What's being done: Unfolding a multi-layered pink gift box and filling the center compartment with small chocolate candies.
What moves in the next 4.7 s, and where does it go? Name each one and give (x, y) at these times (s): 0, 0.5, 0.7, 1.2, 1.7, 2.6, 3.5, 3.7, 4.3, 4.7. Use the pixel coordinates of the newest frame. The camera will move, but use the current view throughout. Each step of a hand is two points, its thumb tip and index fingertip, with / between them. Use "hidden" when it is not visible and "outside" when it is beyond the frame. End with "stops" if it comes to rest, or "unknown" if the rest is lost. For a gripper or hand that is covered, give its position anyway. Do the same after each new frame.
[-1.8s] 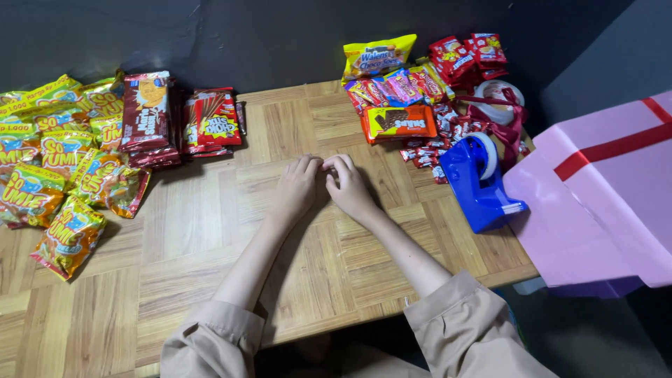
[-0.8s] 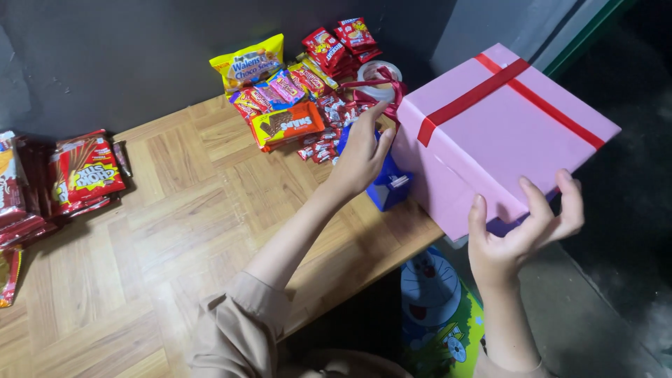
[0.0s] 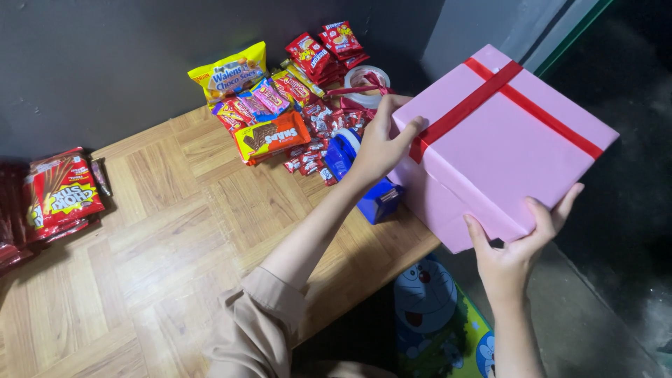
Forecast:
pink multi-layered fold-out gift box: (462, 200) (478, 186) (426, 201) (227, 259) (205, 286) (185, 282) (161, 277) stops
large pink lid with red ribbon: (506, 140) (531, 87) (466, 93) (261, 150) (224, 196) (182, 210) (199, 105) (240, 91) (383, 68) (493, 127)
left hand: (419, 122)/(412, 105) (388, 111)/(380, 70) (281, 127)/(268, 79) outside (7, 282)/(14, 252) outside outside (61, 313)/(32, 288) (196, 273)/(182, 254) (307, 264)/(300, 242)
right hand: (468, 219)/(527, 197) (478, 217)/(561, 228) (420, 230)/(506, 252) (210, 328)/(226, 324) (162, 354)/(169, 336) (230, 288)/(207, 252) (206, 259)/(221, 220) (210, 260)/(235, 221) (357, 194)/(380, 177) (487, 225)/(489, 223)

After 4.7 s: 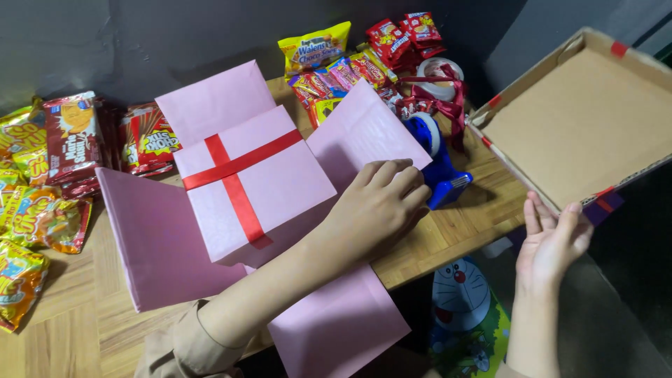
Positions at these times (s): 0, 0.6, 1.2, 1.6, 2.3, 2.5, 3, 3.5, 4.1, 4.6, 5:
large pink lid with red ribbon: (583, 121) (542, 181) (508, 187) stops
medium pink lid with red ribbon: (255, 181) (255, 181) (255, 181) (255, 181) (255, 181) (255, 181) (255, 181) (255, 181) (255, 181) (254, 192) (245, 193)
orange and yellow Snaps packet: (326, 110) (326, 110) (326, 110) (326, 110) (326, 110) (326, 110) (326, 110) (324, 120) (331, 111) (340, 105) (340, 105)
left hand: (424, 206)/(422, 185) (484, 231)/(489, 216) (470, 214)/(465, 203) (222, 162)/(220, 141) (197, 176)/(201, 162) (193, 175)/(196, 162) (154, 194)/(149, 173) (246, 132)/(250, 119) (228, 126)/(235, 116) (179, 178)/(168, 157) (169, 191)/(154, 184)
right hand: (577, 205)/(573, 207) (542, 236)/(536, 245) (471, 223)/(474, 212) (325, 237)/(338, 237) (349, 228)/(344, 208) (344, 186)/(333, 172) (346, 152)/(337, 142) (327, 116)/(327, 113) (309, 101)/(306, 99) (291, 197)/(282, 152) (325, 230)/(283, 185)

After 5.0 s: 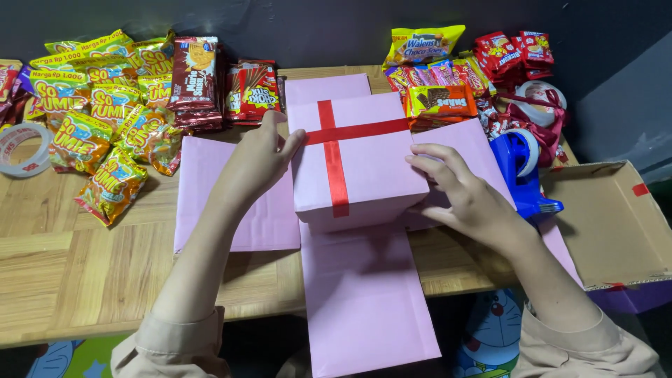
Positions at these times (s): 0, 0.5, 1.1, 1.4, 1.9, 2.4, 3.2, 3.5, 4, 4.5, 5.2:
medium pink lid with red ribbon: (357, 154) (358, 140) (437, 62) (539, 97) (630, 179) (622, 215) (606, 216) stops
left hand: (298, 132)/(279, 123) (280, 119)/(272, 109) (335, 115)/(343, 91) (451, 154)/(465, 131) (517, 188)/(536, 167) (525, 196)/(544, 181) (548, 171)/(559, 148) (392, 115)/(405, 94) (294, 138)/(294, 129) (303, 139)/(314, 132) (312, 127)/(314, 132)
right hand: (424, 209)/(407, 154) (423, 182)/(417, 153) (507, 112)/(534, 80) (647, 87)/(660, 77) outside outside/(664, 169) (595, 124)/(592, 101) (450, 199)/(434, 179) (457, 170)/(453, 168) (403, 206)/(398, 163) (393, 197)/(386, 182)

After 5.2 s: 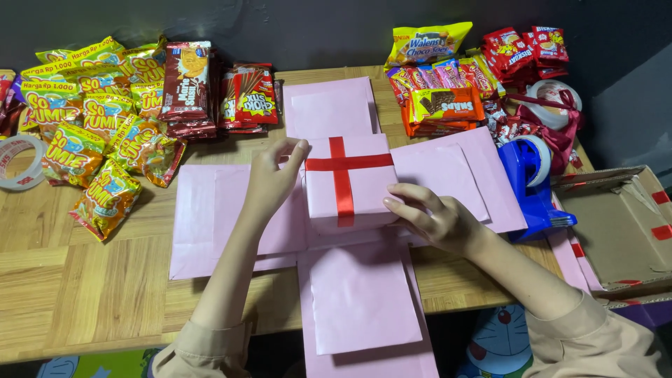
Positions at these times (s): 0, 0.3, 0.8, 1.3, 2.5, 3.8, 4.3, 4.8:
small pink lid with red ribbon: (351, 178) (351, 180) (355, 177) (416, 158) (601, 217) (615, 223) stops
left hand: (305, 143)/(308, 146) (306, 142)/(307, 145) (312, 132)/(311, 133) (363, 129)/(364, 105) (535, 274)/(548, 258) (272, 170)/(285, 157) (301, 165)/(310, 144) (301, 161)/(308, 143)
right hand: (393, 216)/(385, 201) (389, 221)/(394, 174) (393, 229)/(393, 171) (438, 217)/(461, 171) (671, 229)/(662, 227) (409, 193)/(394, 185) (362, 154)/(365, 126) (368, 244)/(355, 147)

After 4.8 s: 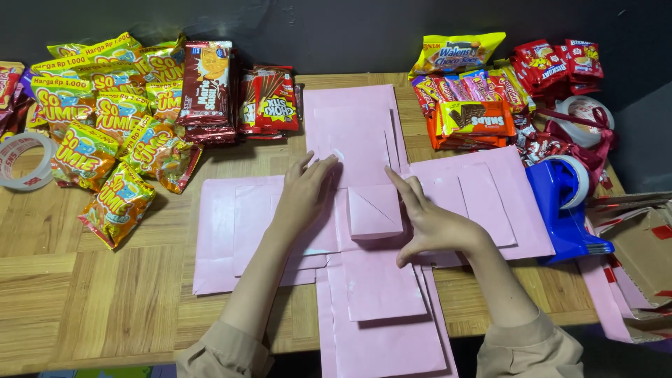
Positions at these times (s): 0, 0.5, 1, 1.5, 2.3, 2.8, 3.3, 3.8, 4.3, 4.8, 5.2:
tiny plain pink lid: (374, 210) (373, 210) (391, 175) (566, 192) (641, 250) stops
left hand: (331, 179)/(339, 160) (329, 186)/(341, 193) (331, 187)/(352, 186) (382, 199)/(421, 199) (373, 191)/(407, 184) (340, 172)/(355, 155) (338, 177)/(349, 154) (333, 166)/(340, 153) (329, 171)/(341, 168) (325, 179)/(338, 149) (328, 177)/(339, 150)
right hand: (401, 271)/(390, 168) (394, 245)/(391, 169) (407, 205)/(422, 149) (589, 198)/(635, 148) (602, 188)/(597, 174) (406, 165)/(395, 157) (411, 165)/(393, 149) (410, 165)/(396, 148) (416, 169)/(398, 148) (413, 177)/(397, 150) (410, 178)/(395, 150)

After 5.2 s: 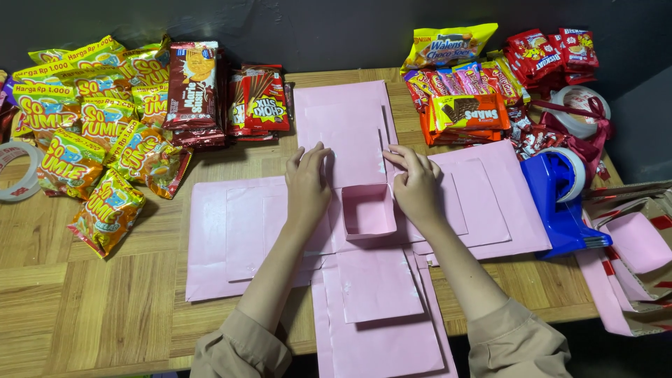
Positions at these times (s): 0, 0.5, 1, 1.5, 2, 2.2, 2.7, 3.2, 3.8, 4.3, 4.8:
left hand: (321, 179)/(331, 152) (321, 179)/(332, 153) (321, 181)/(332, 154) (324, 175)/(333, 161) (348, 174)/(356, 161) (348, 179)/(359, 161) (338, 174)/(350, 162) (338, 173)/(350, 162) (341, 174)/(354, 168) (346, 179)/(359, 173) (343, 179)/(355, 174)
right hand: (404, 178)/(387, 149) (403, 177)/(387, 150) (401, 176)/(385, 148) (400, 177)/(387, 149) (379, 169)/(380, 146) (384, 170)/(380, 146) (383, 168)/(380, 147) (383, 171)/(379, 150) (385, 169)/(373, 162) (391, 170)/(371, 175) (387, 170)/(373, 187)

